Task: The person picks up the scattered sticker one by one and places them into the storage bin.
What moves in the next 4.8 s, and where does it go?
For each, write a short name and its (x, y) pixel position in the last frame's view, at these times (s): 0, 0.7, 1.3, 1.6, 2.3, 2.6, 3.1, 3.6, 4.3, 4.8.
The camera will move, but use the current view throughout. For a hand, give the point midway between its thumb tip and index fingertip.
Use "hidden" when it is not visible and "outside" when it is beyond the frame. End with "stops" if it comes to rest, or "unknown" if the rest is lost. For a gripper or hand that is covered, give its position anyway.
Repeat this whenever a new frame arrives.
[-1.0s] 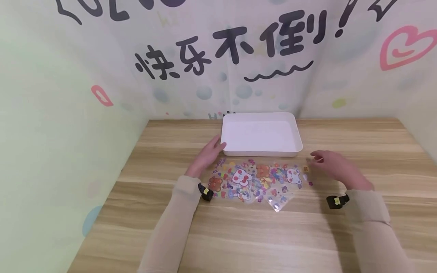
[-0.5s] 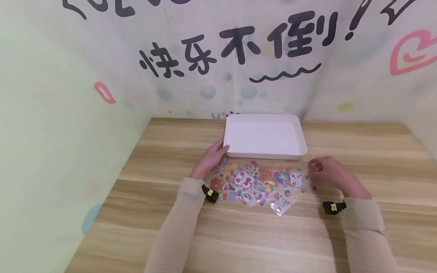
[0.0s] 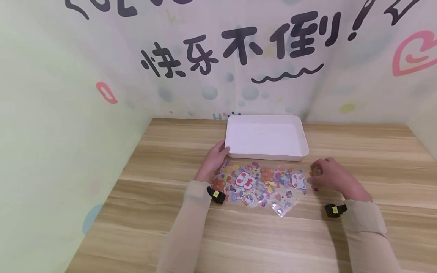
clear sticker sheet with brown bear and white rabbit: (289, 179) (289, 178) (289, 178) (287, 177) (288, 175) (290, 175) (292, 174) (291, 168) (286, 161) (282, 153)
right hand: (308, 175) (309, 177) (309, 174) (310, 176) (311, 170) (311, 166) (314, 164) (314, 159) (311, 152) (307, 145)

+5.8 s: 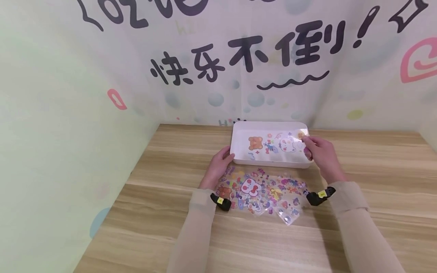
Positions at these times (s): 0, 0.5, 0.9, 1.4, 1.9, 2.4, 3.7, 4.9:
clear sticker sheet with brown bear and white rabbit: (277, 145) (272, 143) (268, 140) (266, 138) (262, 137) (260, 135) (259, 142) (259, 147)
right hand: (301, 140) (296, 138) (293, 136) (289, 134) (284, 132) (280, 130) (277, 137) (277, 148)

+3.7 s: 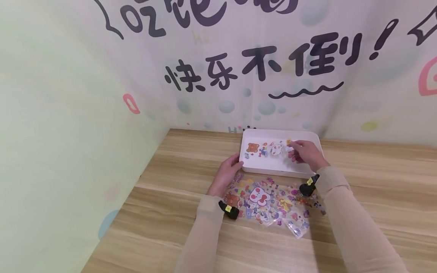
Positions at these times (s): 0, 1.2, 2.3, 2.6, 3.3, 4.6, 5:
clear sticker sheet with brown bear and white rabbit: (269, 150) (269, 155) (267, 155) (266, 156) (265, 158) (269, 159) (269, 159)
right hand: (288, 146) (287, 157) (287, 155) (286, 155) (287, 155) (300, 161) (309, 174)

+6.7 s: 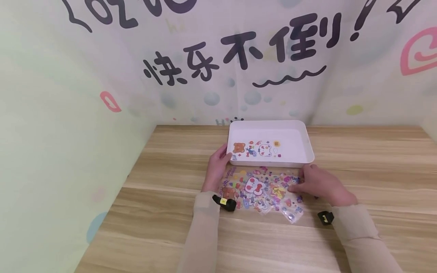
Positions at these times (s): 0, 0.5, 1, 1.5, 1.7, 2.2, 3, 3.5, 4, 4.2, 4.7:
clear sticker sheet with yellow cartoon pony: (292, 196) (291, 198) (291, 197) (294, 196) (295, 196) (295, 197) (298, 200) (301, 203) (305, 206) stops
right hand: (294, 185) (292, 186) (294, 187) (295, 185) (295, 183) (294, 182) (297, 176) (297, 181) (297, 179) (297, 182) (299, 183)

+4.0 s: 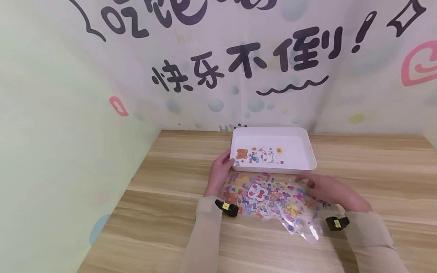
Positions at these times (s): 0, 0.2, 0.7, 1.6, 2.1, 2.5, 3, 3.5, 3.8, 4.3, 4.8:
clear sticker sheet with yellow cartoon pony: (307, 212) (306, 214) (306, 214) (305, 212) (310, 211) (309, 208) (302, 200) (300, 198) (297, 192) (301, 194) (298, 196)
right hand: (299, 186) (299, 188) (301, 189) (305, 190) (311, 187) (313, 183) (309, 177) (307, 175) (307, 170) (307, 169) (305, 175)

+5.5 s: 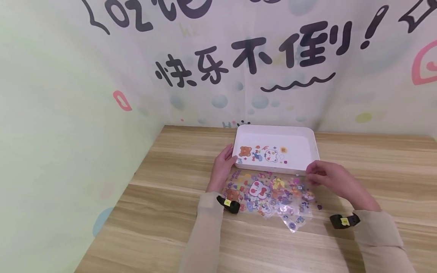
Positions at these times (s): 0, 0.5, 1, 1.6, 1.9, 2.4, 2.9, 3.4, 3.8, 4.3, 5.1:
clear sticker sheet with yellow cartoon pony: (290, 192) (284, 183) (280, 169) (280, 157) (280, 156) (279, 150) (276, 147) (270, 148) (264, 147) (262, 146) (259, 149)
right hand: (307, 176) (301, 169) (300, 165) (300, 162) (300, 159) (298, 155) (294, 153) (287, 153) (282, 152) (277, 151) (274, 153)

